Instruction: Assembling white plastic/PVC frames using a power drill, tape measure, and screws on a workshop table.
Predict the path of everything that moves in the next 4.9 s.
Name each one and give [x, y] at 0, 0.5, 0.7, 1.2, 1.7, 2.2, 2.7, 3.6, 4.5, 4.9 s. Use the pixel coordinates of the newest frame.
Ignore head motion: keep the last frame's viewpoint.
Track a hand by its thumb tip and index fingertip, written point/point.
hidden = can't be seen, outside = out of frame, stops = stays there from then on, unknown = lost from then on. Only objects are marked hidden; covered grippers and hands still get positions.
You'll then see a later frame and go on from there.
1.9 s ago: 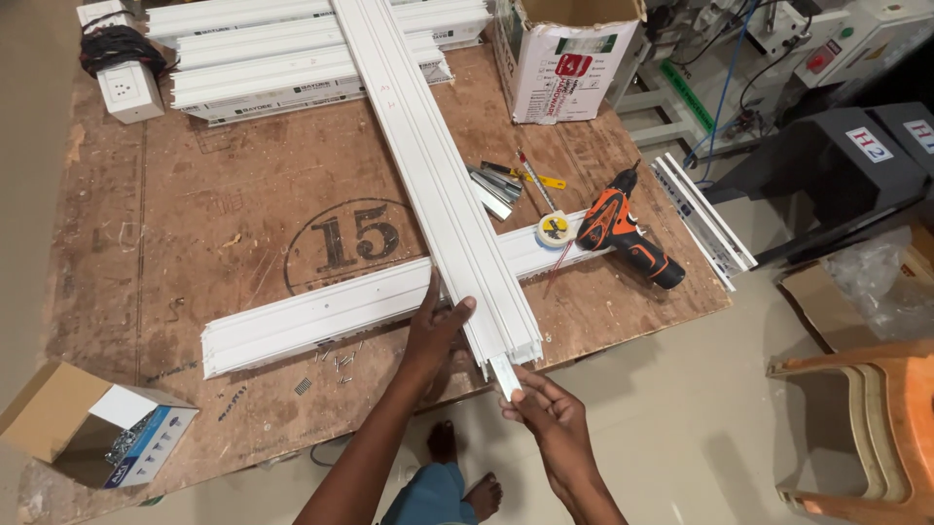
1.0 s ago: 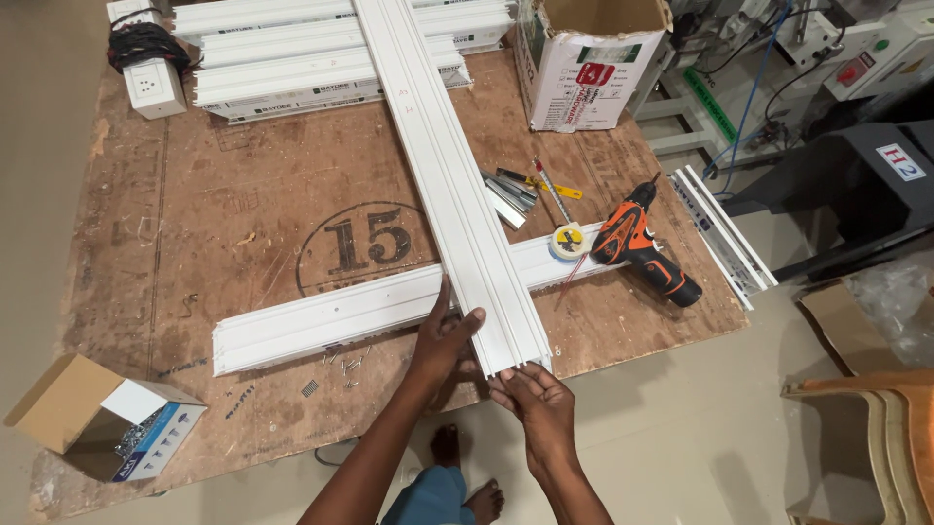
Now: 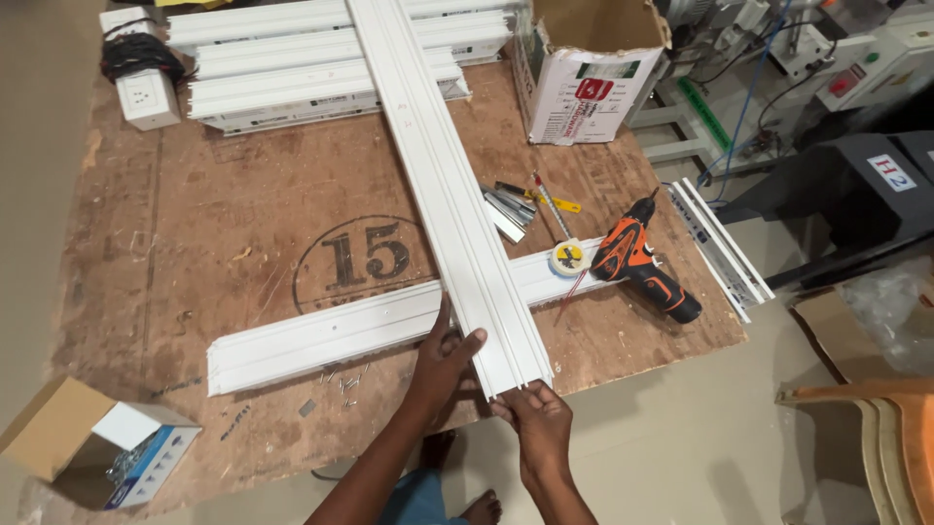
blue and yellow tape measure: [566, 258] [566, 258] [566, 258] [568, 255] [566, 262] [572, 274] [536, 390] [523, 406] [538, 437] hidden
long white PVC profile: [447, 200] [444, 187] [441, 188] [435, 181] [431, 172] [433, 169] [427, 162] stops
left hand: [482, 336]/[443, 299] [481, 333]/[440, 298] [480, 336]/[439, 298] [478, 334]/[441, 292] [477, 331]/[437, 285] [466, 344]/[438, 305] [511, 319]/[512, 333] [506, 330]/[504, 339] [525, 359]/[517, 366] [504, 285]/[507, 275]
right hand: [508, 393]/[514, 392] [506, 391]/[509, 389] [538, 400]/[542, 393] [537, 253]/[573, 221] [550, 257]/[566, 230] [547, 272]/[567, 244] [531, 390]/[551, 360] [516, 405]/[536, 374] [545, 432]/[550, 418] unknown

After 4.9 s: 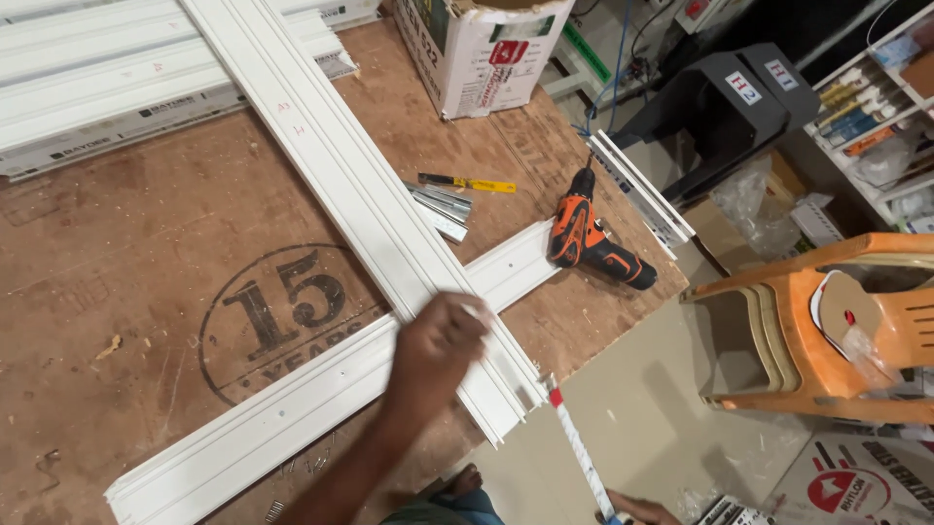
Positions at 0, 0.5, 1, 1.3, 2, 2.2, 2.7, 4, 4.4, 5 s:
blue and yellow tape measure: hidden hidden hidden outside [553, 494] [538, 473] [520, 455] hidden [640, 524] [532, 468]
left hand: [493, 330]/[490, 314] [472, 287]/[465, 285] [470, 293]/[467, 292] [469, 294]/[466, 293] [466, 293]/[462, 289] [465, 294]/[460, 288] [463, 294]/[458, 291] [327, 488]/[319, 450] [330, 472]/[329, 458] [363, 446]/[364, 433]

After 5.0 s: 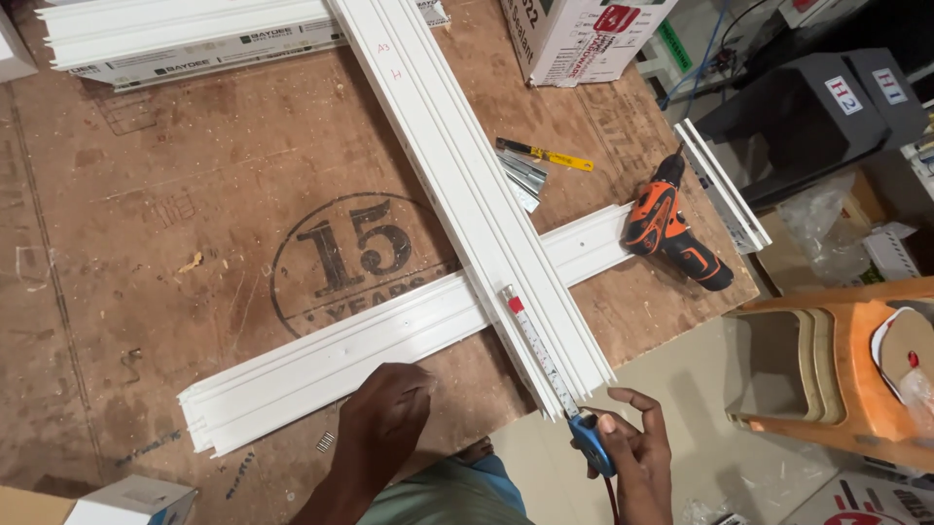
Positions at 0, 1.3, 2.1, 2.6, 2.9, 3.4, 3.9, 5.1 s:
orange and black cordless drill: [668, 232] [668, 232] [668, 232] [668, 232] [668, 232] [668, 232] [658, 207] [628, 263]
blue and yellow tape measure: [590, 442] [573, 409] [571, 406] [572, 406] [580, 413] [611, 252] [550, 220] [550, 220]
left hand: [424, 392]/[427, 380] [493, 270]/[499, 235] [492, 271]/[496, 236] [492, 272]/[503, 232] [493, 275]/[507, 235] [497, 284]/[507, 233] [494, 278]/[500, 222] [493, 283]/[494, 214]
right hand: [603, 417]/[614, 395] [593, 397]/[608, 381] [592, 402]/[610, 384] [590, 397]/[610, 383] [600, 412]/[620, 393] [595, 268]/[633, 239] [633, 228]/[656, 184] [595, 295]/[596, 223]

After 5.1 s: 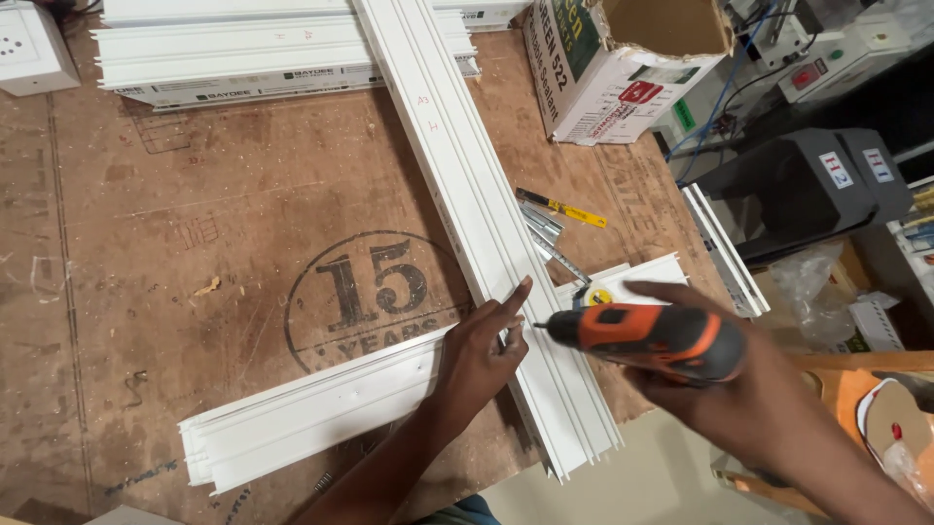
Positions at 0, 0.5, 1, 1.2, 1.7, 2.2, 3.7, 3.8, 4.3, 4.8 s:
orange and black cordless drill: [649, 335] [617, 321] [603, 306] [611, 313] [628, 313] [617, 317] [609, 314] [606, 316] stops
left hand: [517, 341]/[526, 277] [518, 343]/[528, 281] [507, 323]/[509, 277] [551, 295]/[562, 233] [651, 330]/[677, 298] [632, 333]/[666, 287] [628, 336]/[645, 286] [624, 339]/[641, 286] stops
right hand: [629, 375]/[631, 303] [596, 365]/[582, 309] [592, 357]/[566, 300] [597, 365]/[583, 316] [596, 366]/[601, 316] [597, 373]/[596, 335] [596, 367]/[594, 325] stops

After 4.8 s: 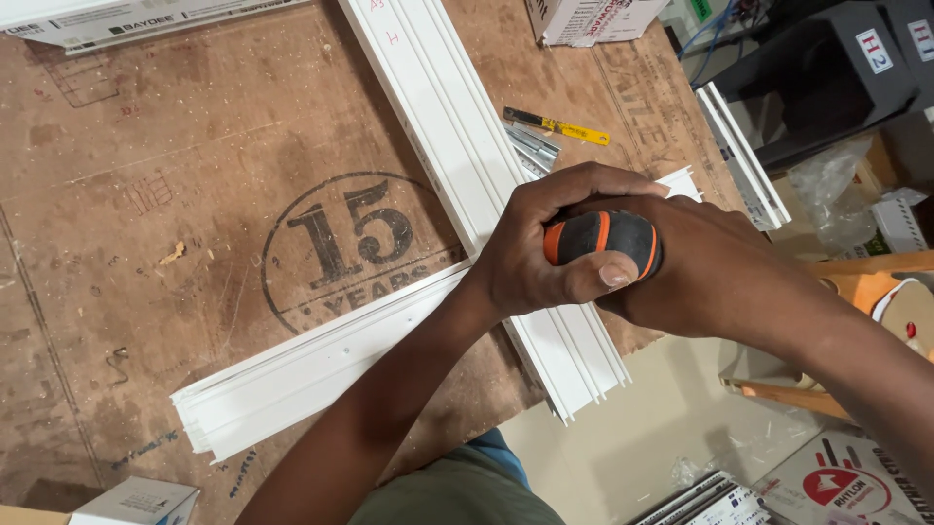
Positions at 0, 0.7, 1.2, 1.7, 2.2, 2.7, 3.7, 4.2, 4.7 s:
orange and black cordless drill: [603, 245] [608, 237] [616, 294] [607, 362] [676, 355] [657, 296] [614, 224] [554, 152] [540, 148]
small screw: hidden hidden hidden hidden hidden [478, 257] [463, 226] [462, 190] [459, 191]
left hand: [628, 277]/[644, 203] [568, 254]/[586, 173] [361, 422]/[363, 408] [383, 426]/[378, 419] [415, 378]/[421, 369] [481, 264]/[477, 230] [473, 235]/[479, 196] [442, 232]/[460, 144] [441, 235]/[460, 141]
right hand: [604, 310]/[594, 252] [582, 299]/[575, 240] [609, 343]/[587, 270] [615, 401]/[582, 313] [656, 394]/[648, 307] [632, 348]/[638, 270] [582, 280]/[573, 209] [543, 215]/[511, 159] [522, 211]/[500, 157]

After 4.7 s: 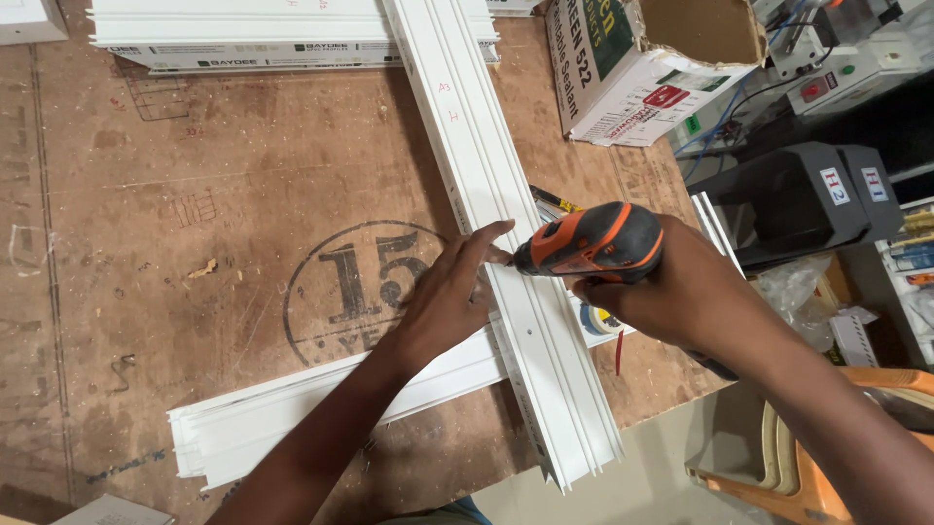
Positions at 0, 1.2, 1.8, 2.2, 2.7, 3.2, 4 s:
orange and black cordless drill: [591, 244] [598, 239] [585, 242] [597, 239] [588, 243] [594, 259] [707, 342]
left hand: [475, 297]/[508, 220] [639, 218]/[653, 214] [620, 228]/[633, 211] [634, 228]/[643, 216] [630, 239]/[637, 212] [591, 275]/[580, 195] [514, 460]/[488, 425]
right hand: [569, 293]/[554, 245] [565, 291]/[587, 251] [571, 295]/[583, 251] [570, 293]/[588, 257] [580, 296]/[590, 252] [601, 307]/[570, 252] [704, 378]/[719, 314]

